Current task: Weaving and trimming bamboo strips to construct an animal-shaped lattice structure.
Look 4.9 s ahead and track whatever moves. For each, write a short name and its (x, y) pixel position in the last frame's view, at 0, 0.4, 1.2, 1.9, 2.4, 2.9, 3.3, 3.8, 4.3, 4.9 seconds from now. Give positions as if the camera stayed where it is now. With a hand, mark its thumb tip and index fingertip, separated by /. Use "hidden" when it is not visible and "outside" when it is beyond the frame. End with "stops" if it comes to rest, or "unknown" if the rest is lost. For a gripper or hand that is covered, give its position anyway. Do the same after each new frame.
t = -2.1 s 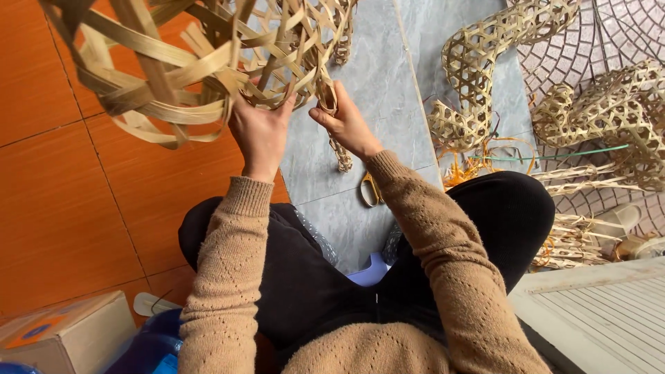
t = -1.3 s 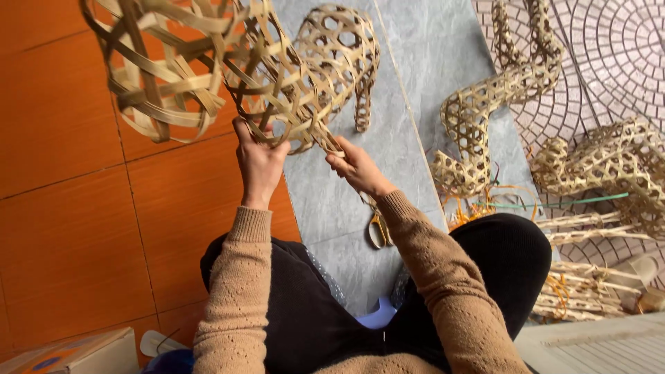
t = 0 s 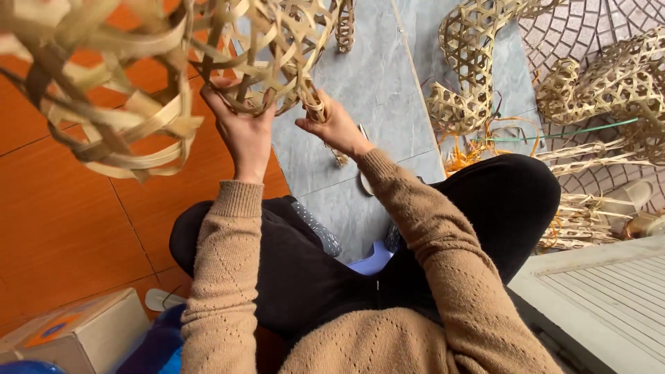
woven bamboo horse frame: (281, 31) (302, 72) (323, 96) (312, 97) (314, 99) (326, 81) stops
orange tying strips: (462, 156) (462, 156) (462, 156) (462, 156) (468, 158) (644, 125) (492, 104) (393, 73) (355, 92) (361, 95)
left hand: (275, 93)/(229, 83) (253, 106)/(249, 106) (291, 132)/(296, 132) (290, 130)/(284, 132) (293, 133)/(286, 133) (434, 100)/(445, 57) (430, 81)/(435, 92) (333, 89)/(328, 55) (355, 110)/(360, 101) (359, 104)/(355, 81)
right hand: (293, 124)/(304, 107) (287, 152)/(298, 135) (292, 149)/(306, 154) (561, 145)/(569, 126) (456, 162)/(454, 154) (654, 142)/outside (564, 138)/(561, 134) (413, 93)/(413, 83) (370, 86)/(361, 69) (378, 90)/(368, 53)

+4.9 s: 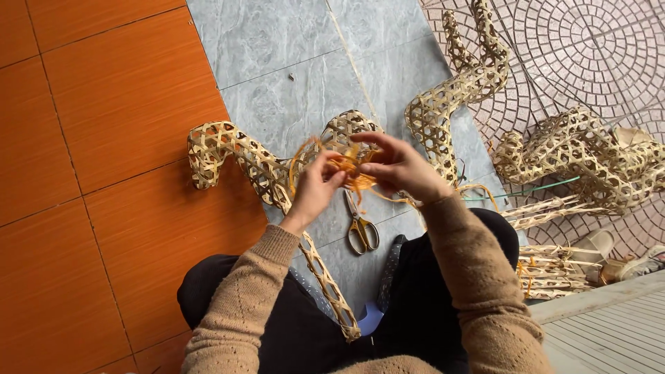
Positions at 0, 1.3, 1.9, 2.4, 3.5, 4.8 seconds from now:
yellow-handled scissors: (359, 223) (354, 217) (344, 251) (361, 227) (365, 221) (356, 228)
orange tying strips: (348, 169) (327, 164) (333, 154) (340, 157) (349, 188) (352, 162)
left hand: (347, 176)/(343, 159) (306, 161)/(301, 149) (317, 150)/(310, 138) (330, 160)/(323, 153) (350, 189)/(344, 185) (347, 176)/(338, 172)
right hand: (363, 167)/(352, 139) (350, 232)/(355, 215) (338, 269)/(326, 256) (357, 238)/(347, 227) (354, 223)/(352, 229) (368, 223)/(336, 229)

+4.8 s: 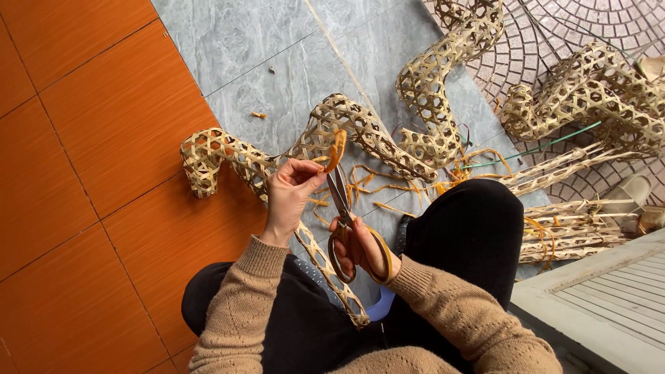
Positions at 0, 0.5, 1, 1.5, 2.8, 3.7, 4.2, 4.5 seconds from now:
yellow-handled scissors: (348, 223) (352, 223) (356, 226) (357, 255) (351, 261) stops
orange tying strips: (335, 156) (344, 181) (315, 151) (307, 171) (278, 199) (289, 204) (291, 205) (292, 198)
left hand: (328, 173)/(319, 169) (337, 189)/(330, 186) (308, 168)/(303, 164) (313, 170)/(315, 163) (272, 198)/(274, 198) (296, 221)/(294, 214) (284, 212)/(288, 214) (279, 196)/(281, 200)
right hand: (357, 217)/(328, 227) (357, 215)/(333, 230) (345, 228)/(354, 227) (355, 254)/(355, 251) (278, 201)/(279, 198) (288, 208)/(280, 207) (304, 203)/(302, 201) (312, 203)/(313, 202)

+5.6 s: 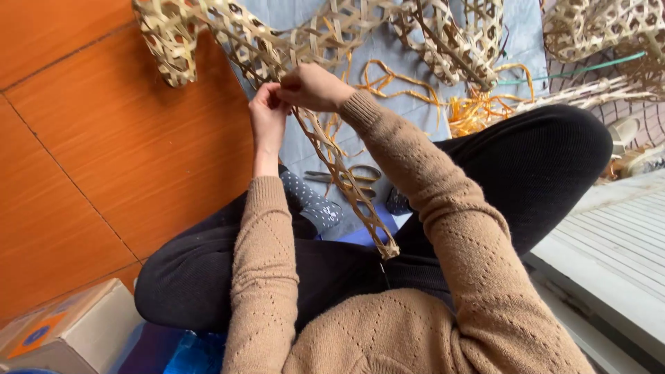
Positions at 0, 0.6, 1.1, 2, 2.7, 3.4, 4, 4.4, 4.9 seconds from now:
orange tying strips: (283, 96) (286, 103) (288, 90) (278, 90) (277, 90) (287, 90) (301, 71) (299, 67) (289, 63)
left hand: (291, 93)/(286, 93) (290, 89)/(282, 87) (277, 69)/(278, 69) (277, 74)/(281, 80) (282, 78)/(290, 80) (281, 75)/(283, 86) (296, 84)/(291, 73) (294, 84)/(288, 69) (283, 77)/(281, 69)
right hand: (272, 90)/(288, 101) (290, 87)/(291, 84) (287, 77)/(276, 72) (298, 76)/(302, 79) (278, 85)/(281, 83) (296, 92)/(288, 82) (293, 84)/(291, 81) (293, 68)/(274, 56) (290, 88)/(292, 79)

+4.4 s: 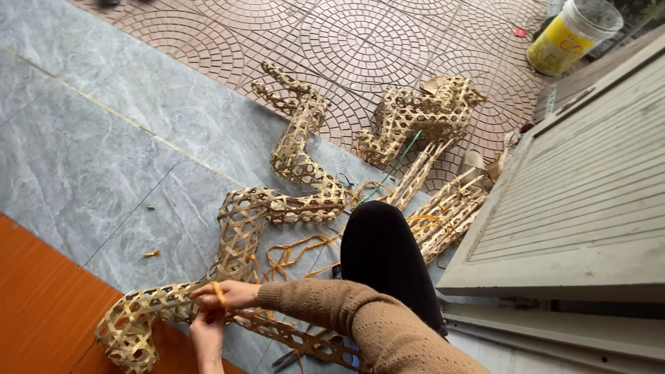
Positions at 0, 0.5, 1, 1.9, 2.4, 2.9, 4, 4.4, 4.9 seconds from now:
yellow-handled scissors: (301, 353) (301, 353) (301, 353) (301, 353) (301, 353) (303, 336) (301, 281) (308, 294) (260, 304)
orange tying strips: (218, 294) (213, 296) (208, 301) (211, 299) (227, 296) (225, 294) (231, 281) (227, 280) (216, 283)
left hand: (225, 306)/(216, 299) (215, 308)/(212, 303) (226, 312)/(203, 304) (226, 310)/(226, 305) (229, 306)/(230, 312) (218, 299)/(216, 301) (228, 294)/(226, 296) (225, 291)/(222, 293) (221, 293)/(218, 294)
right hand: (206, 301)/(191, 302) (219, 313)/(217, 306) (213, 313)/(220, 309) (208, 298)/(194, 285) (284, 188)/(263, 180) (312, 330)/(317, 326) (319, 285)/(313, 279) (321, 300)/(313, 294) (277, 316)/(276, 293)

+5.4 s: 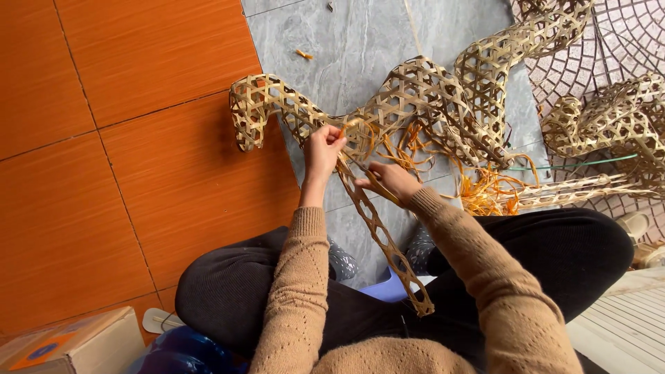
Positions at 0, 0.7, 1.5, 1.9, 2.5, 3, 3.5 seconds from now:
woven bamboo horse frame: (374, 117) (374, 117) (375, 90) (434, 77) (419, 95) (411, 104) (430, 100)
yellow-handled scissors: (372, 175) (389, 221) stops
orange tying strips: (348, 127) (384, 166) (390, 139) (395, 121) (397, 125) (388, 128) (376, 136)
left hand: (346, 141)/(344, 137) (383, 176)/(387, 181) (313, 77)/(308, 79) (393, 94)/(387, 98) (403, 103)/(383, 87) (383, 100)/(375, 92) (402, 114)/(395, 98)
right hand: (356, 185)/(370, 180) (383, 168)/(381, 168) (408, 149)/(401, 153) (402, 135)/(409, 97) (382, 133)/(379, 140) (375, 148)/(375, 155) (418, 140)/(428, 89)

